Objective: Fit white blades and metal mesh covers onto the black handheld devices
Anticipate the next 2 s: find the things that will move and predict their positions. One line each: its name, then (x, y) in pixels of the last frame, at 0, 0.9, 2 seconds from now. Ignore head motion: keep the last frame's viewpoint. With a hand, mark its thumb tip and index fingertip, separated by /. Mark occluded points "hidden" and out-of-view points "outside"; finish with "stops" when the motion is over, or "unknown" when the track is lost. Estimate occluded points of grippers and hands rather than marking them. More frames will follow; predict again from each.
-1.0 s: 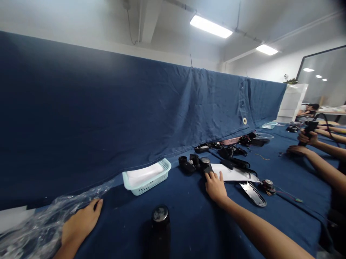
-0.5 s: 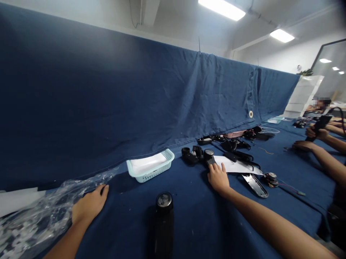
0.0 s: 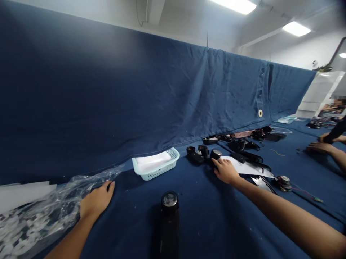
black handheld device with metal mesh cover: (170, 223) (170, 223) (184, 197)
right hand: (214, 169)/(214, 162) (189, 179)/(186, 172) (186, 168)/(181, 172)

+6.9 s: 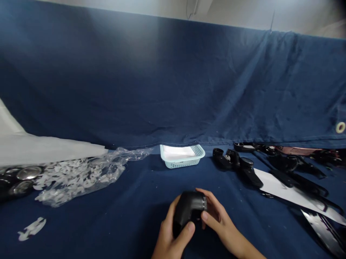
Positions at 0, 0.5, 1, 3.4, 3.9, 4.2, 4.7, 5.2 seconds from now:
black handheld device with metal mesh cover: (185, 212) (182, 210) (185, 209) (194, 205) (195, 205) stops
right hand: (201, 212)/(197, 191) (200, 217)/(197, 193) (204, 200)/(196, 193) (209, 210)/(198, 192) (207, 202)/(200, 185) (207, 204)/(202, 195) (208, 195)/(206, 180) (209, 201)/(204, 183)

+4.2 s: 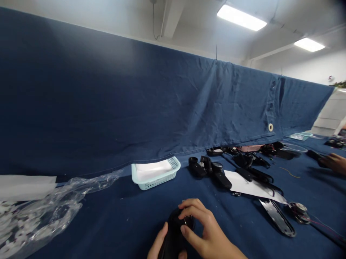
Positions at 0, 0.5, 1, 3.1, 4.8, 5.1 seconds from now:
black handheld device with metal mesh cover: (175, 236) (177, 233) (176, 236) (169, 229) (180, 258) (181, 255)
right hand: (187, 230)/(180, 220) (187, 217)/(184, 199) (188, 225)/(182, 204) (189, 236)/(183, 206) outside/(185, 197) outside/(177, 226)

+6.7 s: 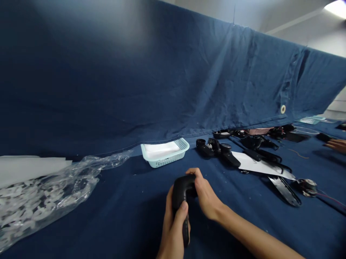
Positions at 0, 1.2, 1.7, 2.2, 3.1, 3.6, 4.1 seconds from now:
black handheld device with metal mesh cover: (181, 196) (182, 198) (182, 197) (179, 204) (185, 204) (186, 207) (183, 201)
right hand: (196, 177)/(186, 178) (196, 172)/(184, 181) (197, 178)/(187, 177) (193, 183)/(187, 175) (200, 180)/(188, 186) (202, 186)/(190, 190) (199, 176)/(187, 183)

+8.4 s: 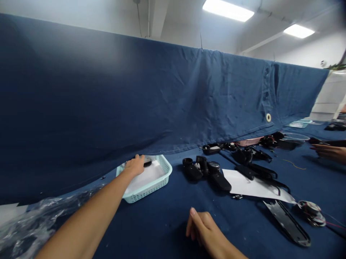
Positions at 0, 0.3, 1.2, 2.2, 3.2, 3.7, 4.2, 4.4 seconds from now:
black handheld device with open head: (144, 163) (150, 171) (195, 230) (176, 224) (180, 225) (182, 228) (184, 234) (186, 233)
right hand: (192, 206)/(187, 237) (192, 203)/(185, 234) (208, 194)/(190, 208) (198, 228)/(191, 208) (201, 217)/(196, 219) (201, 216)/(200, 221) (202, 216)/(200, 221) (201, 216)/(203, 221)

